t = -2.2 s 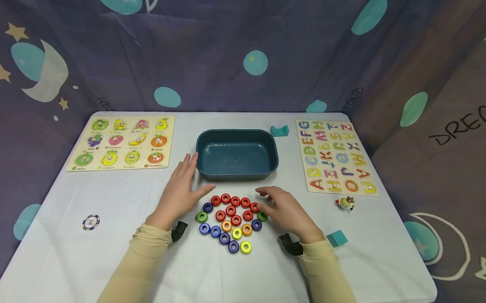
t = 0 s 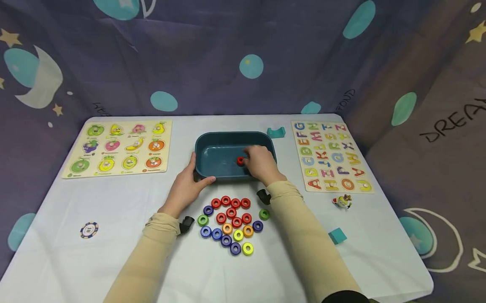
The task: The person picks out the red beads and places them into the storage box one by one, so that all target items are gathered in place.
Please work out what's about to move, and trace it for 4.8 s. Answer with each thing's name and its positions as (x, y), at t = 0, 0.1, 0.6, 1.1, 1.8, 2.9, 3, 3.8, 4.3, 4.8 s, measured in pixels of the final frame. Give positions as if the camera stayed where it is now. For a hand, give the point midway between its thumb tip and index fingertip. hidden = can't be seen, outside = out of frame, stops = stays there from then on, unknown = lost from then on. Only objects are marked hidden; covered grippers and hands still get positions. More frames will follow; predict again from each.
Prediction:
red bead: (245, 203) (245, 203) (246, 202) (246, 200) (250, 157) stops
red bead: (247, 218) (247, 218) (247, 218) (247, 218) (247, 218) (247, 220) (247, 220) (251, 165) stops
right hand: (249, 156) (249, 157) (248, 201) (252, 199) (256, 155) (252, 220) (252, 222) (257, 164) (255, 162) (239, 196)

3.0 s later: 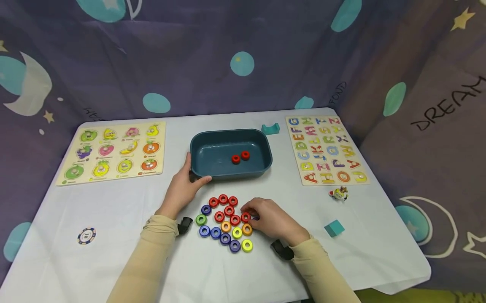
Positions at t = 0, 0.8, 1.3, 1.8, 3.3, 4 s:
red bead: (245, 217) (246, 163) stops
red bead: (233, 201) (233, 201) (233, 201) (233, 201) (229, 160) (230, 167)
right hand: (250, 219) (253, 162) (251, 159) (236, 194) (236, 161) (231, 182)

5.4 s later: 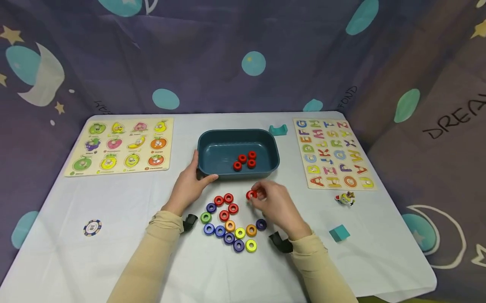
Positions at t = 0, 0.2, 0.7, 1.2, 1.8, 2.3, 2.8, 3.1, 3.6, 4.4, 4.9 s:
red bead: (251, 195) (257, 157) (248, 147) (243, 148) stops
red bead: (233, 209) (233, 209) (233, 209) (233, 209) (233, 209) (233, 209) (235, 205) (242, 161) (233, 153) (226, 155) (226, 155)
right hand: (257, 195) (262, 162) (254, 147) (254, 147) (238, 201) (239, 211) (241, 205) (247, 166) (239, 155) (234, 176) (234, 200)

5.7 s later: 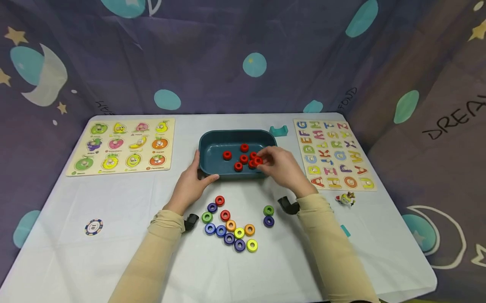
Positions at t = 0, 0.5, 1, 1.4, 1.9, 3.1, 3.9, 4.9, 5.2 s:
red bead: (258, 161) (257, 143) stops
red bead: (225, 215) (225, 215) (225, 215) (225, 215) (225, 215) (250, 144) (237, 154) stops
right hand: (263, 164) (262, 143) (263, 144) (261, 146) (239, 187) (254, 146) (243, 149) (226, 198) (228, 206)

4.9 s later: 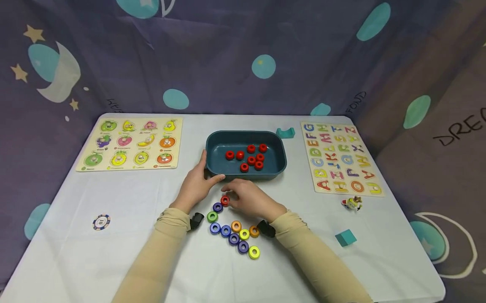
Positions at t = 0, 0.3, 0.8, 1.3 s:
red bead: (225, 200) (229, 203) (255, 183) (258, 154)
right hand: (231, 198) (233, 206) (261, 183) (265, 156)

